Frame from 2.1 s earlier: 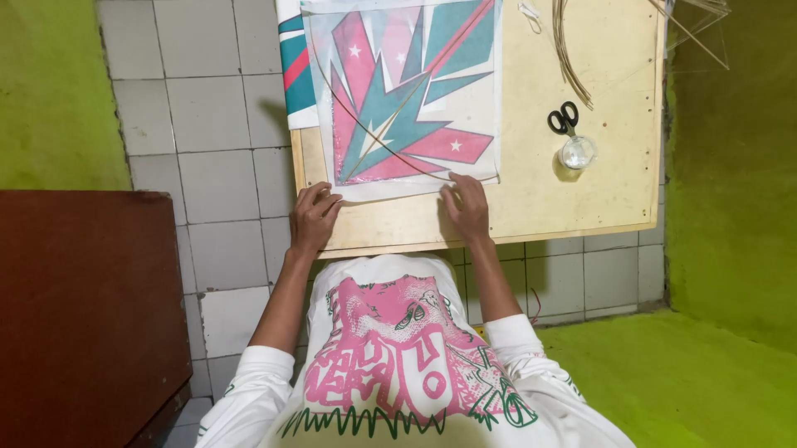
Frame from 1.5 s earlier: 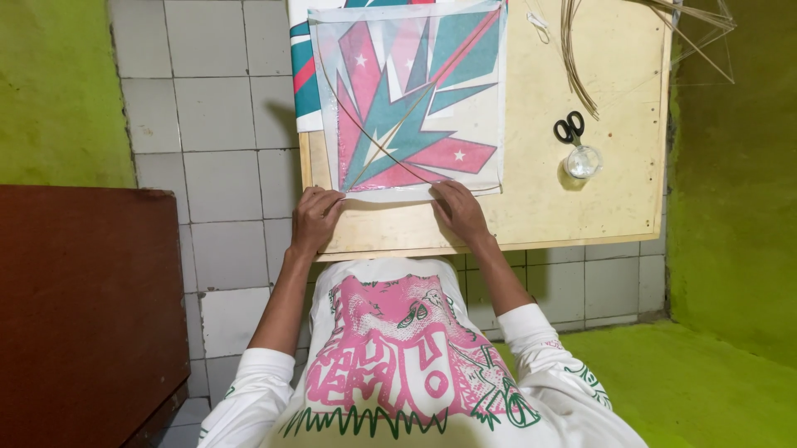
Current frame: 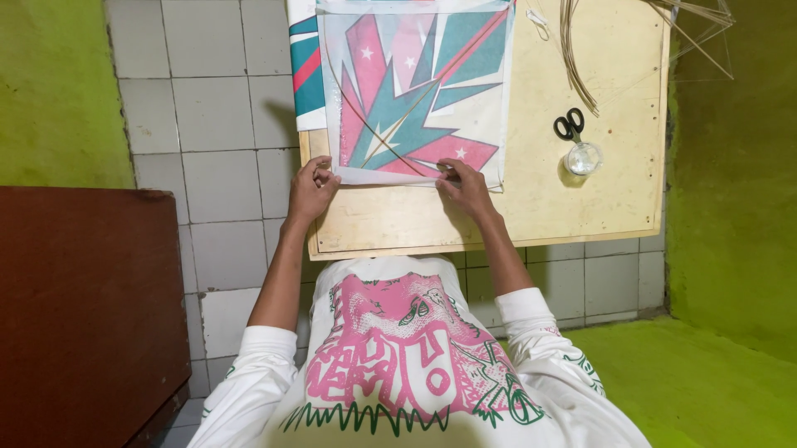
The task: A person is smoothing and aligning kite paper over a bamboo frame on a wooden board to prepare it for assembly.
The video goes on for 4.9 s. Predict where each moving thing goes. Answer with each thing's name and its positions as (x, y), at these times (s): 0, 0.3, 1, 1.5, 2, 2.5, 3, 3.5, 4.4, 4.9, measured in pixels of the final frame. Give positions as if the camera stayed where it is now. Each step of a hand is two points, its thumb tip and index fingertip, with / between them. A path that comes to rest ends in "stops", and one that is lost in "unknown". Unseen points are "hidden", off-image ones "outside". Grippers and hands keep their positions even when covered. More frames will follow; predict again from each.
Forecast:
left hand: (339, 180)/(331, 161) (342, 172)/(335, 152) (345, 194)/(338, 160) (342, 174)/(335, 150) (336, 163)/(326, 145) (344, 170)/(309, 159) (332, 166)/(306, 151) stops
right hand: (438, 184)/(438, 163) (430, 187)/(428, 164) (374, 189)/(364, 167) (370, 179)/(363, 155) (360, 169)/(358, 149) (357, 167)/(358, 150) (356, 172)/(360, 152) (354, 176)/(356, 145) (330, 218)/(337, 179) (370, 223)/(382, 187)

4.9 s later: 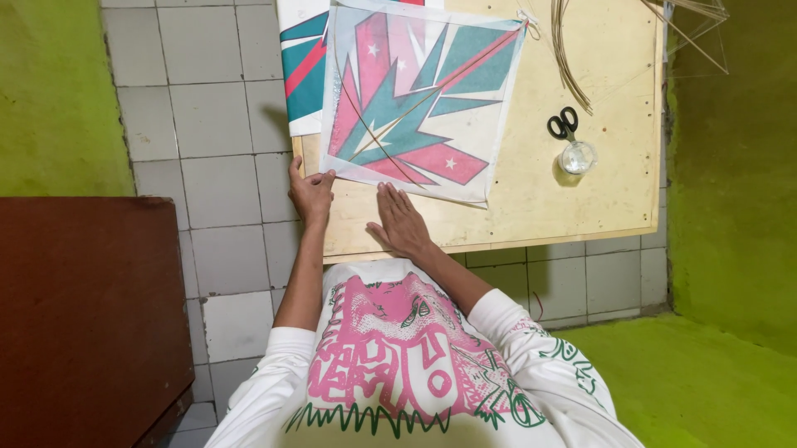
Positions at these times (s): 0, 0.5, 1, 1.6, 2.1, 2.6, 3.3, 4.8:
left hand: (329, 173)/(300, 160) (332, 173)/(305, 159) (329, 171)/(302, 162) (423, 220)/(420, 198) (469, 212)/(467, 207) (473, 211)/(471, 209) (478, 213)/(486, 207) (476, 210)/(475, 208)
right hand: (365, 225)/(377, 188) (410, 229)/(425, 195) (460, 224)/(477, 197) (480, 210)/(498, 189) (481, 216)/(487, 193) (567, 175)/(588, 163) (566, 168)/(578, 167) (484, 220)/(490, 212)

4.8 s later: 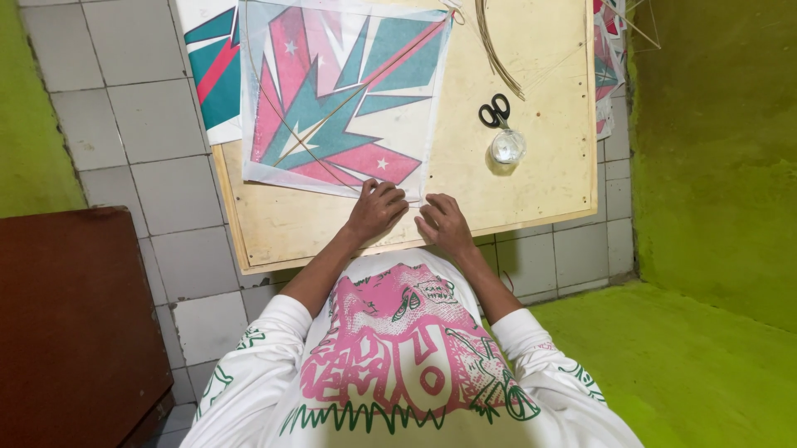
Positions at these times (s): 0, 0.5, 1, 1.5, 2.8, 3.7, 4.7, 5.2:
left hand: (407, 208)/(407, 205) (407, 205)/(405, 202) (411, 207)/(407, 200) (412, 202)/(407, 199) (411, 201)/(400, 199) (399, 206)/(397, 199) (383, 192)/(380, 189) (365, 199)/(363, 192)
right hand: (416, 217)/(421, 208) (418, 211)/(420, 203) (418, 205)/(422, 202) (420, 195)/(425, 193) (418, 209)/(422, 192) (418, 210)/(419, 200) (400, 213)/(402, 201) (402, 206)/(407, 194)

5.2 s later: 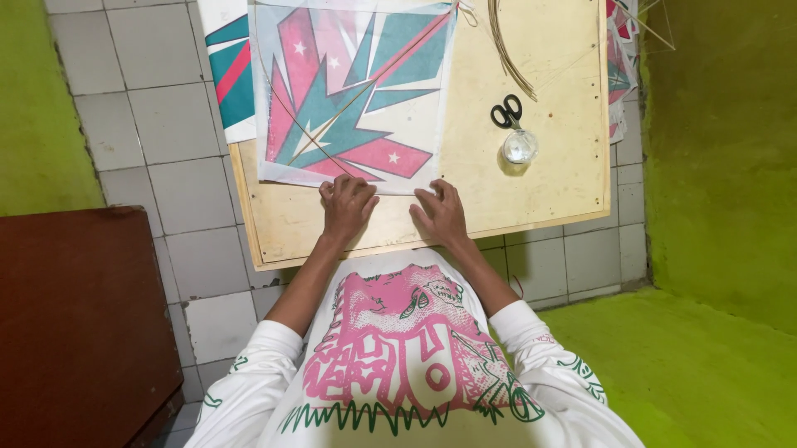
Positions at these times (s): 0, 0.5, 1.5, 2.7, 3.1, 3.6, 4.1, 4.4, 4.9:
left hand: (376, 198)/(374, 191) (376, 211)/(372, 197) (381, 200)/(378, 186) (385, 183)/(378, 181) (397, 214)/(394, 191) (402, 217)/(392, 185) stops
right hand: (412, 206)/(418, 194) (499, 160)/(517, 153) (399, 197)/(400, 180) (399, 186)/(397, 173) (399, 185)/(399, 171) (397, 184)/(399, 170) (404, 191)/(407, 176) (399, 201)/(401, 184) (401, 203)/(402, 183)

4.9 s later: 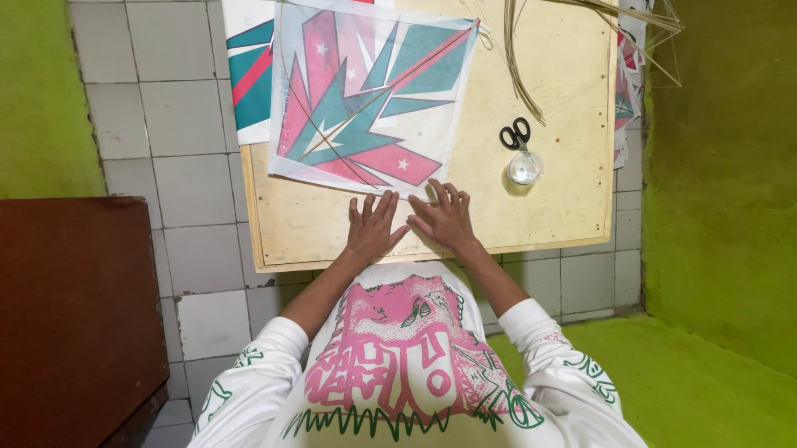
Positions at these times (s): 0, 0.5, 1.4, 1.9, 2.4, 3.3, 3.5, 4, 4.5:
left hand: (409, 228)/(396, 196) (411, 227)/(403, 199) (408, 229)/(397, 197) (411, 230)/(399, 196) (421, 221)/(398, 197) (426, 200)/(394, 184) stops
right hand: (408, 216)/(410, 197) (415, 218)/(421, 200) (405, 218)/(405, 197) (414, 205)/(415, 184) (516, 187)/(527, 179) (491, 195)/(505, 172) (440, 224)/(435, 199) (441, 216)/(437, 200) (436, 213)/(431, 201)

